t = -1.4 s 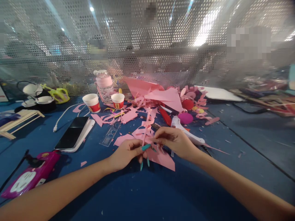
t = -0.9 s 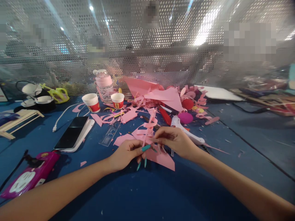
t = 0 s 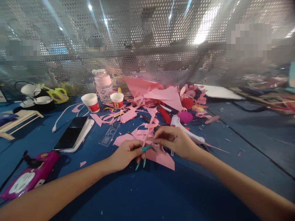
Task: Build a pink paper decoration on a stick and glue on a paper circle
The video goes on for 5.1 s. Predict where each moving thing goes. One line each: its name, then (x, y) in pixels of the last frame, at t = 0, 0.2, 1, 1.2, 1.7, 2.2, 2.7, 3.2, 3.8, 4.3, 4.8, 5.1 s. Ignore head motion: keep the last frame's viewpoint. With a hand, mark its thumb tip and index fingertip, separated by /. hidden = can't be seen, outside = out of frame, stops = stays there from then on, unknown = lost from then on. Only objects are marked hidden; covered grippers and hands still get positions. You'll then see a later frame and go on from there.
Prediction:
right hand: (152, 141)/(155, 142) (153, 140)/(155, 142) (153, 141)/(155, 141) (152, 142)/(156, 141) (152, 141)/(156, 141) (152, 141)/(156, 141) (152, 141)/(151, 136) stops

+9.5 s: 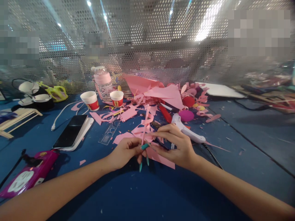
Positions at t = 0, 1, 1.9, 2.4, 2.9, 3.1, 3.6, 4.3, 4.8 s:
pink stick with paper spiral: (145, 127) (146, 128) (145, 128) (145, 128) (146, 128) (142, 126) (137, 124) stops
left hand: (148, 147)/(146, 153) (148, 148)/(146, 154) (149, 148)/(146, 154) (149, 148)/(146, 155) (148, 148)/(146, 155) (148, 145)/(147, 151) (145, 141)/(148, 141) (144, 141)/(145, 146) (144, 138)/(148, 138)
right hand: (153, 142)/(150, 136) (153, 142)/(150, 137) (152, 142)/(150, 137) (153, 142)/(150, 136) (154, 144)/(152, 137) (153, 146)/(155, 134) (161, 135)/(160, 128) (154, 142)/(153, 141) (159, 141)/(159, 132)

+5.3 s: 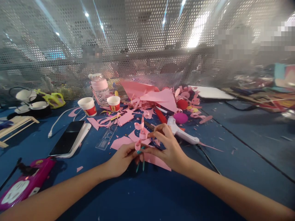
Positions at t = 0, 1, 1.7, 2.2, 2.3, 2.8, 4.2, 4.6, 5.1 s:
pink stick with paper spiral: (142, 136) (145, 144) (141, 137) (141, 132) (143, 133) (148, 140) (138, 124) (139, 126) (141, 128)
left hand: (143, 150)/(145, 156) (146, 160)/(153, 169) (143, 155)/(154, 157) (144, 153)/(153, 155) (145, 155)/(155, 157) (149, 160)/(149, 173) (140, 144)/(141, 143) (140, 145)/(143, 144) (142, 146)/(145, 146)
right hand: (145, 148)/(146, 137) (147, 151)/(149, 150) (148, 149)/(153, 128) (148, 141)/(146, 129) (148, 139)/(148, 125) (145, 142)/(147, 131) (156, 125)/(156, 142) (141, 120)/(141, 111) (139, 119)/(139, 119)

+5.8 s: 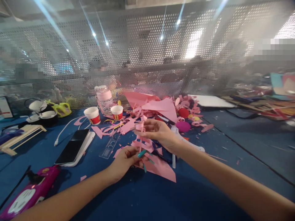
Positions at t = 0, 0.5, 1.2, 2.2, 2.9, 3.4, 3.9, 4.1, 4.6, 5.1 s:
left hand: (144, 154)/(146, 154) (144, 154)/(147, 155) (144, 153)/(145, 153) (144, 159)/(147, 162) (145, 156)/(147, 158) (145, 156)/(146, 157) (145, 157)/(147, 158) (144, 157)/(147, 158) (144, 156)/(146, 156) (143, 155)/(145, 155)
right hand: (140, 134)/(141, 125) (137, 135)/(144, 124) (154, 118)/(146, 121) (154, 126)/(138, 125) (142, 135)/(137, 127) (143, 133)/(134, 124) (138, 139)/(133, 131) (138, 139)/(135, 131) (139, 134)/(137, 132) (141, 132)/(135, 128)

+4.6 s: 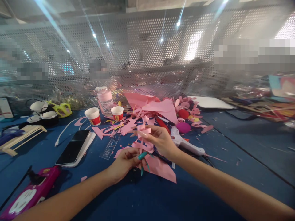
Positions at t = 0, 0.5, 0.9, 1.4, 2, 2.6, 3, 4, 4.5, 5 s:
pink stick with paper spiral: (142, 137) (142, 135) (142, 136) (142, 137) (142, 136) (142, 135) (142, 134) (144, 138) (135, 131) (129, 126)
left hand: (145, 157)/(146, 157) (143, 155)/(146, 156) (144, 156)/(147, 155) (144, 157)/(146, 156) (144, 157)/(146, 156) (144, 155)/(146, 155) (144, 155)/(146, 155) (145, 159)/(147, 159) (140, 148)/(142, 145) (134, 141)/(135, 139)
right hand: (140, 134)/(137, 133) (142, 133)/(135, 129) (141, 132)/(141, 130) (141, 131)/(139, 126) (157, 116)/(141, 123) (148, 121)/(142, 125) (139, 136)/(142, 125) (136, 139)/(136, 131) (147, 122)/(157, 135) (160, 162)/(154, 156)

